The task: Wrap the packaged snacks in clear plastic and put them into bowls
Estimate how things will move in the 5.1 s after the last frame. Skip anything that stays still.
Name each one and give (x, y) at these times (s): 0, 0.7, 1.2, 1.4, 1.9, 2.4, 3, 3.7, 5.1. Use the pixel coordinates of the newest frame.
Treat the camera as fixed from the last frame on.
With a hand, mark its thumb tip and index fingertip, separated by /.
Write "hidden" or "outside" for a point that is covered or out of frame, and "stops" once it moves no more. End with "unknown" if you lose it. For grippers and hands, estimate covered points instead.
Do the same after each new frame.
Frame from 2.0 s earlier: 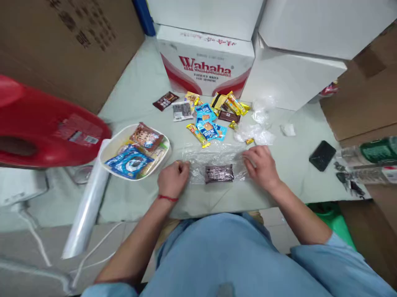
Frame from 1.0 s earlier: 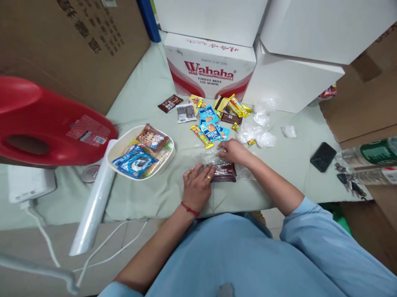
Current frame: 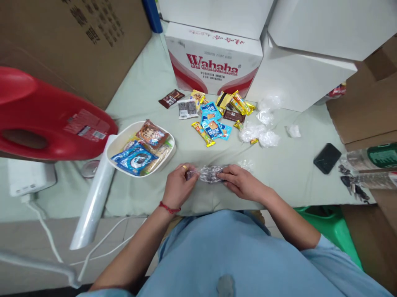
brown cocoa snack packet: (213, 174) (222, 173) (216, 172) (211, 170) (216, 158) (155, 153) stops
clear plastic wrap sheet: (215, 173) (234, 174) (217, 170) (211, 169) (216, 158) (155, 153) stops
clear plastic wrap sheet: (293, 131) (293, 131) (293, 131) (293, 131) (293, 131) (293, 131) (293, 131) (293, 132) (212, 163)
left hand: (198, 174)/(197, 174) (219, 184)/(225, 170) (221, 185)/(227, 176) (206, 193)/(216, 179) (185, 190)/(191, 187) (187, 192)/(193, 187) (186, 192)/(191, 188) (188, 191)/(193, 188) (213, 169)/(210, 160)
right hand: (226, 183)/(214, 178) (251, 170)/(253, 164) (227, 171)/(223, 172) (212, 179)/(212, 175) (218, 164)/(217, 157) (165, 142)/(150, 136) (158, 150)/(142, 145) (292, 130)/(293, 132) (237, 159)/(233, 154)

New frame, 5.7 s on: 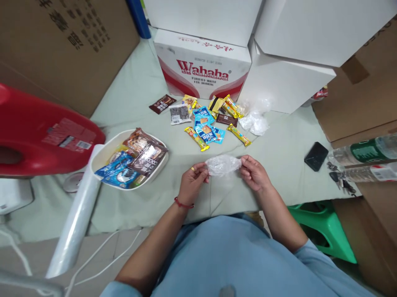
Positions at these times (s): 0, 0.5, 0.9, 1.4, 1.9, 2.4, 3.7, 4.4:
clear plastic wrap sheet: (223, 165) (228, 171) (229, 170) (220, 171) (235, 165) (234, 166) (224, 181) (218, 184)
left hand: (209, 169)/(208, 164) (228, 175)/(220, 168) (222, 170)/(217, 172) (219, 175)/(214, 169) (206, 171)/(204, 168) (208, 171)/(207, 169) (200, 193)/(207, 192) (190, 180)/(190, 183)
right hand: (241, 160)/(242, 162) (241, 159)/(242, 163) (252, 156)/(252, 157) (223, 175)/(223, 176) (265, 163)/(266, 163) (215, 183)/(216, 177) (249, 143)/(252, 144) (261, 175)/(255, 164)

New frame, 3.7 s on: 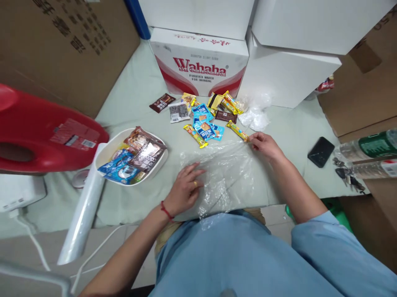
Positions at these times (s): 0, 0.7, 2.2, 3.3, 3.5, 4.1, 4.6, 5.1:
dark brown snack packet: (162, 102) (162, 102) (158, 100) (209, 175) (209, 175) (215, 172) (210, 176) (216, 174)
dark brown snack packet: (226, 116) (226, 116) hidden (222, 150) (211, 170) (215, 170) (210, 174) (216, 172)
left hand: (199, 190)/(206, 189) (188, 177)/(188, 180) (195, 182)/(198, 169) (195, 183)/(199, 166) (195, 182)/(199, 166) (195, 182)/(197, 165) (195, 182)/(194, 162) (182, 207)/(198, 189)
right hand: (249, 139)/(252, 140) (260, 171)/(254, 161) (171, 97)/(169, 92) (219, 160)/(224, 156) (208, 180)/(214, 171) (224, 174)/(220, 170) (218, 173)/(213, 171) (247, 203)/(241, 188)

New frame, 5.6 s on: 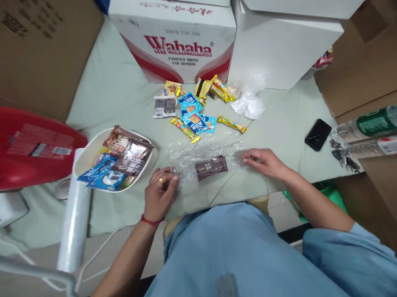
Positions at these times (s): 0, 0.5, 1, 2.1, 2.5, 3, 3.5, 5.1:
clear plastic wrap sheet: (208, 165) (205, 162) (204, 161) (206, 165) (208, 164) (217, 161) (199, 156) (290, 107)
dark brown snack packet: (212, 169) (212, 169) (211, 166) (203, 167) (204, 165) (207, 164) (199, 157) (290, 107)
dark brown snack packet: (212, 167) (212, 167) (211, 165) (202, 166) (202, 164) (205, 163) (196, 158) (102, 154)
left hand: (176, 177)/(176, 181) (159, 185)/(158, 167) (198, 175)/(208, 163) (188, 173)/(178, 164) (189, 173)/(188, 168) (202, 179)/(205, 163) (192, 187)/(198, 174) (118, 186)/(108, 177)
right hand: (244, 160)/(242, 162) (214, 142)/(211, 134) (214, 158)/(203, 158) (212, 185)/(202, 167) (211, 177)/(202, 170) (233, 161)/(233, 153) (190, 171)/(192, 170) (143, 139)/(152, 145)

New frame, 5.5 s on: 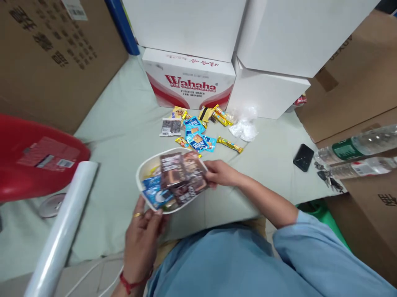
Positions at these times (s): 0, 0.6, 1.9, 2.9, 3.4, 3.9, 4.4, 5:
white bowl: (172, 181) (281, 142) (275, 132) stops
clear plastic wrap sheet: hidden hidden (223, 158) (208, 158) (209, 155) (208, 158) (215, 159) (209, 165)
right hand: (206, 178)/(202, 177) (289, 149)/(291, 151) (224, 163)/(226, 163) (213, 158)/(216, 161) (214, 160)/(217, 162) (227, 151)/(230, 154) (224, 155)/(224, 156) (216, 158)/(217, 158)

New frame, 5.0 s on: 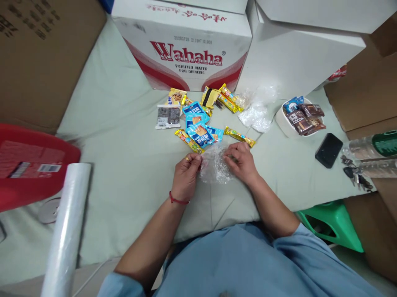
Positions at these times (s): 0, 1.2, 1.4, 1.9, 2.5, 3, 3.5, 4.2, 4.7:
clear plastic wrap sheet: (215, 164) (228, 158) (226, 161) (229, 162) (220, 157) (222, 169) (223, 167) (219, 163) (218, 174)
left hand: (201, 156)/(200, 161) (223, 171)/(219, 163) (220, 171)/(216, 171) (206, 163)/(204, 164) (202, 162)/(197, 160) (203, 163)/(199, 163) (195, 156)/(207, 168) (186, 148)/(189, 159) (195, 149)/(194, 160)
right hand: (224, 157)/(225, 155) (243, 146)/(252, 149) (244, 150)/(252, 151) (263, 153)/(263, 151) (244, 170)/(236, 169) (244, 207)/(232, 199) (247, 155)/(238, 154) (250, 160)/(246, 156) (252, 176)/(234, 163)

